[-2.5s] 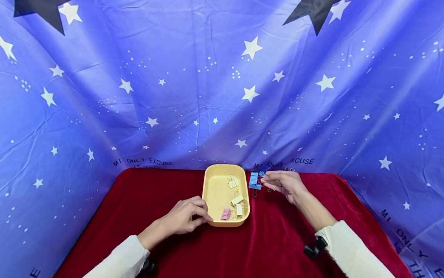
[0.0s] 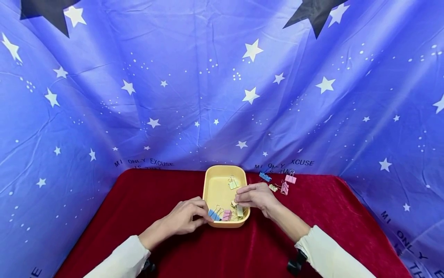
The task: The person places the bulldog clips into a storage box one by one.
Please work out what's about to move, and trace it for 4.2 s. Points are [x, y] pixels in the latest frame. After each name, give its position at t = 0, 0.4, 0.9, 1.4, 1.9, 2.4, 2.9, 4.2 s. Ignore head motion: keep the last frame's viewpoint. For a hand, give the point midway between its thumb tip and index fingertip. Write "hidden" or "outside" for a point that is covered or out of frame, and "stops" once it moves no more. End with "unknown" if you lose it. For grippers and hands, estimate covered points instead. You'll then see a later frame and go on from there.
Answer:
blue bulldog clip: [256, 187] [256, 187] [256, 187] [256, 187] [254, 187] [253, 188] [254, 190] [237, 180]
right hand: [242, 196] [255, 193] [265, 191] [267, 191] [261, 185] [264, 186] [267, 189] [254, 179]

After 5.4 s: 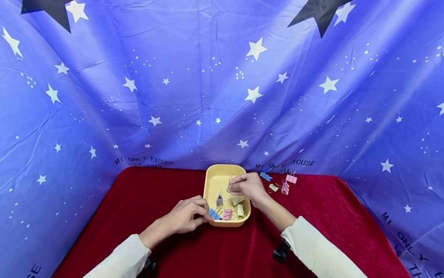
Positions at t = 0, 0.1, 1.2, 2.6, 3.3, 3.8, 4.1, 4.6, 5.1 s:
right hand: [235, 186] [234, 186] [254, 184] [287, 182] [289, 181] [289, 178] [288, 179] [289, 181] [291, 186]

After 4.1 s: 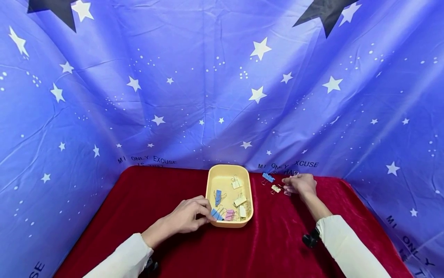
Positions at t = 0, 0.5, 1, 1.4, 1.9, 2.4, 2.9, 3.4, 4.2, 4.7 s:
pink bulldog clip: [288, 191] [288, 192] [288, 192] [286, 191] [284, 185] [270, 182] [255, 179] [242, 181] [229, 184] [231, 193]
right hand: [291, 180] [292, 182] [294, 187] [295, 189] [299, 183] [285, 177] [270, 172] [255, 173] [241, 177] [247, 179]

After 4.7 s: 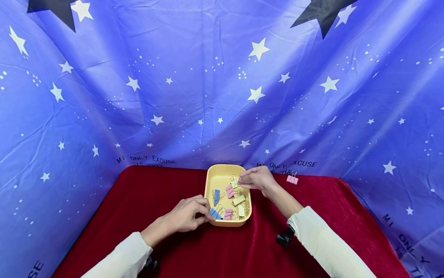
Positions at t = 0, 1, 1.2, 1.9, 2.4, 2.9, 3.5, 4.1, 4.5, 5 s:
pale yellow bulldog clip: hidden hidden hidden [273, 187] [271, 186] [270, 183] [259, 178] [239, 184] [232, 190] [226, 194]
right hand: [246, 178] [268, 179] [273, 180] [279, 185] [279, 187] [280, 183] [270, 177] [251, 182] [243, 187] [235, 191]

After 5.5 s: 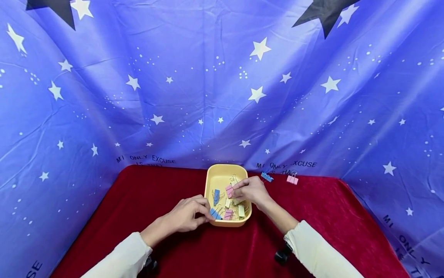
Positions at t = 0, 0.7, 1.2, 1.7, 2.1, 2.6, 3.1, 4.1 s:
blue bulldog clip: [267, 177] [267, 177] [267, 177] [267, 177] [265, 176] [264, 176] [263, 177] [253, 174]
right hand: [239, 193] [255, 185] [268, 178] [270, 177] [273, 173] [272, 175] [274, 180] [266, 170]

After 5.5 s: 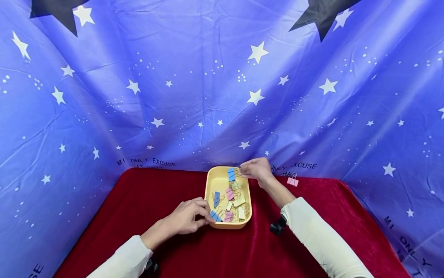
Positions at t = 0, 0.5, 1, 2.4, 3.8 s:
blue bulldog clip: [232, 175] [221, 187] stops
right hand: [247, 168] [239, 173] [246, 174] [298, 174] [301, 179]

